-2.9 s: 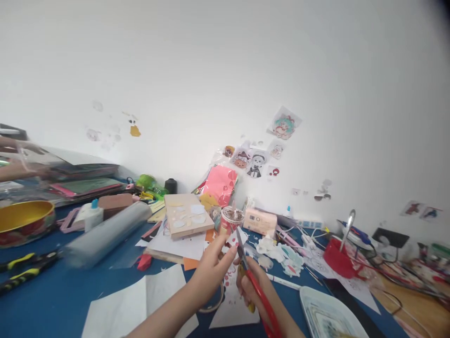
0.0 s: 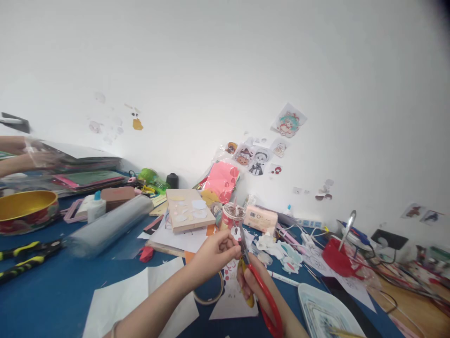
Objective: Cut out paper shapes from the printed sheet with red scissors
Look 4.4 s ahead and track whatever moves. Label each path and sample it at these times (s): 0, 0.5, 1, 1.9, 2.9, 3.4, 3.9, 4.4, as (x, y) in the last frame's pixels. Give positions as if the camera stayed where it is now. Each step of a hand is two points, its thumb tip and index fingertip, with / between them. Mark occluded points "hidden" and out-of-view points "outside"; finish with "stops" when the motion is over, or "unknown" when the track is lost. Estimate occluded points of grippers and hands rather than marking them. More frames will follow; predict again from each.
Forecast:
left hand: (242, 246)/(237, 251) (234, 239)/(229, 252) (236, 239)/(228, 251) (235, 241)/(230, 254) (235, 244)/(234, 253) (234, 244)/(230, 254) (235, 242)/(233, 253) (233, 245)/(232, 253)

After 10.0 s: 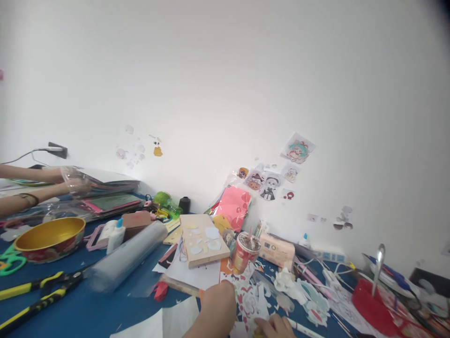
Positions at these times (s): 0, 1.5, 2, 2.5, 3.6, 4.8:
plastic bag of colored paper: (233, 207) (227, 201) (253, 210) (326, 233) outside (284, 332)

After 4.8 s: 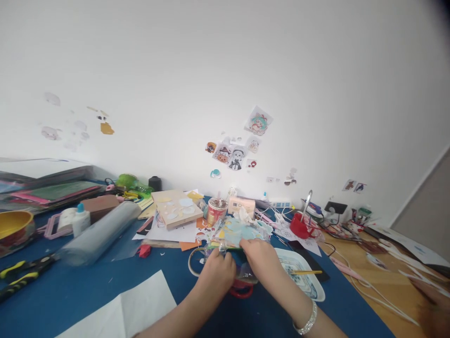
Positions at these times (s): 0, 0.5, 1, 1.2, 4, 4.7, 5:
plastic bag of colored paper: (238, 248) (237, 247) (237, 247) (237, 249) (230, 254) (231, 226) (255, 205)
left hand: (230, 261)/(230, 268) (231, 252)/(229, 259) (221, 243)/(226, 244) (220, 236)/(221, 241) (71, 214)/(63, 211) (174, 207)/(172, 202) (180, 210)/(181, 207)
right hand: (249, 248)/(244, 251) (248, 246)/(242, 250) (245, 244)/(234, 243) (250, 254)/(233, 241) (246, 276)/(238, 276) (262, 233)/(252, 225) (278, 192)/(274, 190)

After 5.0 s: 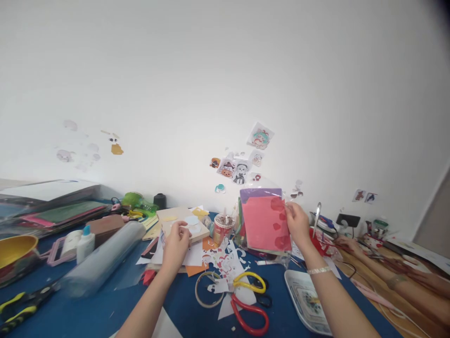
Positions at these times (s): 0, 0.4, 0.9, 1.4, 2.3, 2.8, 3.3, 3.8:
red and yellow scissors: (243, 298) (243, 298) (243, 298) (243, 298) (235, 304) (241, 284) (246, 264) (255, 262)
small printed paper piece: (221, 285) (221, 285) (221, 285) (224, 284) (227, 282) (225, 268) (220, 229) (242, 233)
plastic bag of colored paper: (265, 222) (271, 190) (234, 181) (222, 195) stops
left hand: (188, 230)/(188, 226) (195, 233)/(197, 232) (207, 241)/(211, 242) (207, 246)/(211, 249) (222, 293)/(223, 289) (219, 261)/(217, 271) (220, 227)/(217, 235) (243, 232)/(236, 239)
right hand: (288, 207)/(283, 205) (295, 177)/(291, 176) (252, 167)/(251, 169) (233, 182)/(236, 179) (241, 317)/(234, 281) (247, 286)/(237, 264) (255, 269)/(248, 246) (251, 253)/(257, 240)

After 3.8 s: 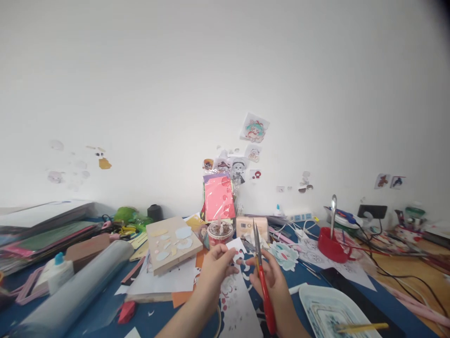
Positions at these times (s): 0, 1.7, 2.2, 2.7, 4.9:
red and yellow scissors: (262, 277) (265, 266) (244, 278) (245, 289) (240, 302)
right hand: (249, 273)/(257, 253) (259, 260)/(268, 244) (249, 285)/(245, 261) (240, 298)/(237, 272) (228, 320)/(222, 311)

